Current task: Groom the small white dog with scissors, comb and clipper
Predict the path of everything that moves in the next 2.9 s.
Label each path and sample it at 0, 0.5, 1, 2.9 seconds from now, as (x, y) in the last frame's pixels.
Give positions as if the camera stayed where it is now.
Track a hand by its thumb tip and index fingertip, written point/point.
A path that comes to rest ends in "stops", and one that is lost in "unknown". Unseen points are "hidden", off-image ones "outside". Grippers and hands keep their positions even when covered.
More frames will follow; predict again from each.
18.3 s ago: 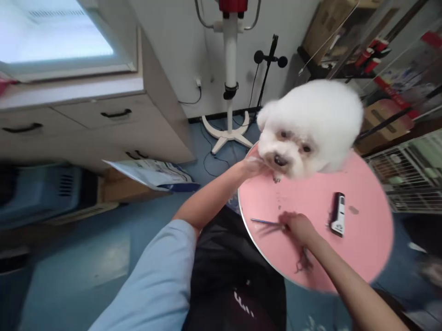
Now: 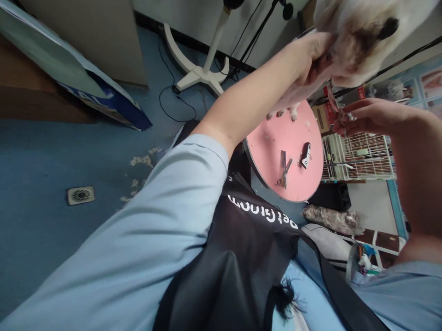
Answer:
small white dog: hidden hidden (317, 65) (314, 76)
curved grooming scissors: (337, 108) (303, 143) (274, 175) (301, 160)
right hand: (339, 119)/(329, 120) (299, 156)/(299, 151) (276, 175)/(278, 181) (299, 164)/(288, 165)

